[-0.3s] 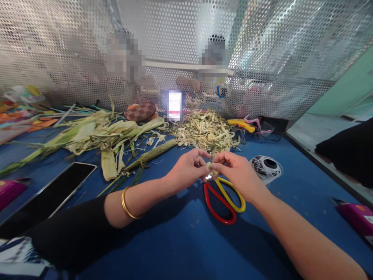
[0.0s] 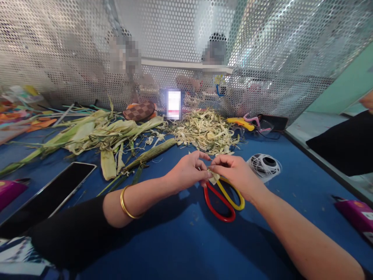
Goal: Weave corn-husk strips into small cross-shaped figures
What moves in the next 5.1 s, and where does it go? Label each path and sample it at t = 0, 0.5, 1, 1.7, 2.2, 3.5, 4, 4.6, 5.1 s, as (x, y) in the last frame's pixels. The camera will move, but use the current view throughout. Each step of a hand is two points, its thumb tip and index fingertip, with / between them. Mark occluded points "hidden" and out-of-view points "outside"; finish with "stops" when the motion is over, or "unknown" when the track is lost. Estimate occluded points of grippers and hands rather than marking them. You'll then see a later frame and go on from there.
small woven corn-husk figure: (213, 177) (214, 178) (211, 168) (205, 155) (203, 161) (204, 163) (212, 157) (208, 166) (213, 175)
left hand: (212, 177)/(212, 163) (221, 173)/(217, 179) (221, 173)/(216, 179) (214, 156)/(206, 167) (209, 150)/(209, 167) (214, 156)/(208, 163) (214, 159)/(211, 159) (217, 172)/(213, 176) (225, 180)/(214, 187)
right hand: (208, 166)/(213, 172) (210, 160)/(211, 166) (213, 155)/(212, 162) (215, 152)/(216, 162) (208, 161)/(211, 166) (210, 172)/(204, 171) (224, 148)/(223, 151) (213, 158)/(211, 160) (208, 163)/(214, 169)

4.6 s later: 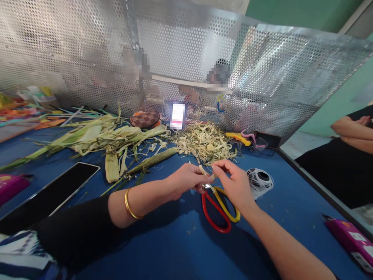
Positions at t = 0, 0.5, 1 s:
small woven corn-husk figure: (207, 176) (213, 184) (213, 187)
left hand: (216, 182)/(212, 185) (224, 190)/(213, 196) (227, 191)/(217, 201)
right hand: (213, 168)/(211, 170) (209, 172)/(214, 179) (207, 173)/(211, 179)

